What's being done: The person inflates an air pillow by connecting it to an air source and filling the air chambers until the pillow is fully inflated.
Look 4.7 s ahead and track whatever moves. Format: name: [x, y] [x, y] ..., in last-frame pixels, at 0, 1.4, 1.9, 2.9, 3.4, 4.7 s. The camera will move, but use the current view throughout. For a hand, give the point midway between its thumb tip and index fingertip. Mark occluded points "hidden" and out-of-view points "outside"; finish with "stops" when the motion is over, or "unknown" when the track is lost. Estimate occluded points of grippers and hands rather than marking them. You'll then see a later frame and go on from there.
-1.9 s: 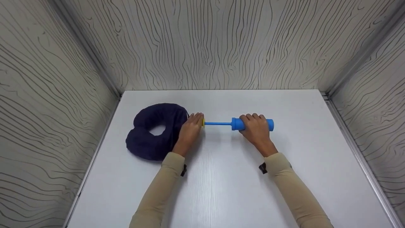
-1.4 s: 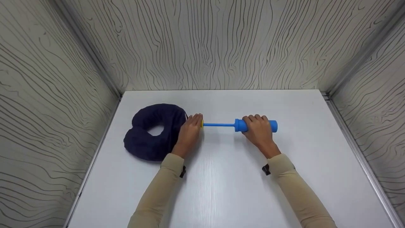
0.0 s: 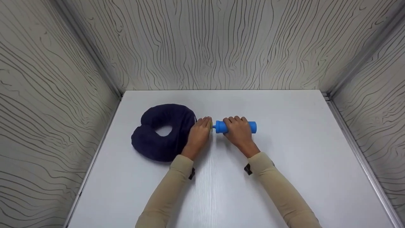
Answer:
blue hand pump with yellow nozzle: [223, 127] [238, 126] [228, 128] [230, 124] [240, 125] [225, 127]
left hand: [213, 128] [206, 126] [212, 127] [210, 126] [205, 126] [214, 127]
right hand: [229, 131] [244, 129] [232, 131] [235, 128] [247, 129] [230, 131]

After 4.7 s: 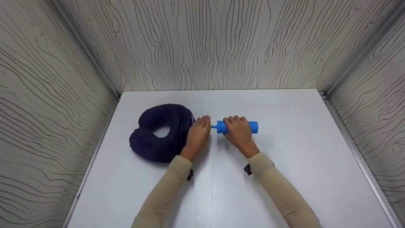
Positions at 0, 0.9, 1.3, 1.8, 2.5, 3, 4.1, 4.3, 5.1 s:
blue hand pump with yellow nozzle: [224, 127] [229, 126] [239, 126] [244, 125] [225, 125] [219, 126] [242, 125] [247, 125] [233, 125]
right hand: [229, 131] [235, 130] [245, 129] [251, 128] [230, 128] [223, 129] [248, 129] [254, 128] [240, 128]

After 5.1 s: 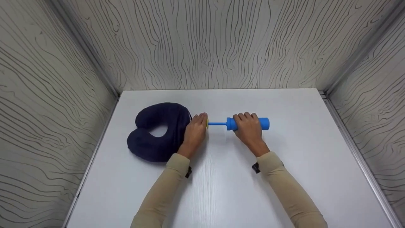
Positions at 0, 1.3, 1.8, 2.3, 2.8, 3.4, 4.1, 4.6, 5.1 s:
blue hand pump with yellow nozzle: [233, 124] [228, 125] [240, 125] [249, 124] [238, 126] [222, 125] [222, 125] [236, 126] [247, 126]
right hand: [239, 127] [233, 129] [247, 128] [255, 128] [244, 129] [227, 128] [227, 129] [242, 130] [253, 129]

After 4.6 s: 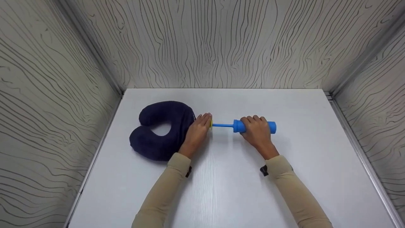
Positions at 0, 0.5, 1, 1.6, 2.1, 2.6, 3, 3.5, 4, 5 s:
blue hand pump with yellow nozzle: [239, 126] [250, 126] [244, 127] [229, 126] [223, 127] [227, 124] [238, 126] [250, 126] [246, 127] [227, 127]
right hand: [246, 130] [257, 130] [249, 130] [233, 129] [227, 130] [232, 128] [244, 130] [256, 130] [252, 131] [230, 130]

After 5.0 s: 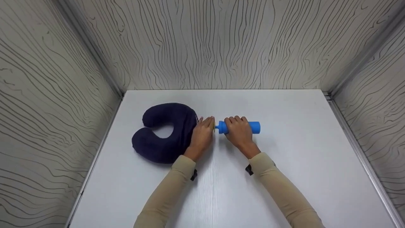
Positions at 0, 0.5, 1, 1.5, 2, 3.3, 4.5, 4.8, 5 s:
blue hand pump with yellow nozzle: [227, 127] [225, 128] [236, 128] [247, 128] [248, 128] [229, 129] [226, 131] stops
left hand: [216, 128] [217, 129] [215, 128] [212, 128] [213, 128] [221, 130] [216, 130] [209, 130] [206, 130]
right hand: [230, 131] [229, 131] [241, 131] [252, 132] [254, 131] [232, 133] [222, 135] stops

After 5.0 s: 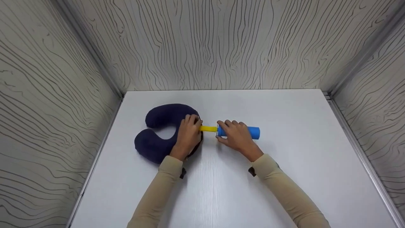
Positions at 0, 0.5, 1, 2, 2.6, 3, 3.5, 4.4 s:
blue hand pump with yellow nozzle: [226, 131] [226, 131] [226, 131] [228, 128] [228, 132] [227, 136] [230, 133] [244, 130]
right hand: [222, 135] [221, 136] [220, 135] [222, 132] [223, 135] [223, 138] [224, 137] [239, 131]

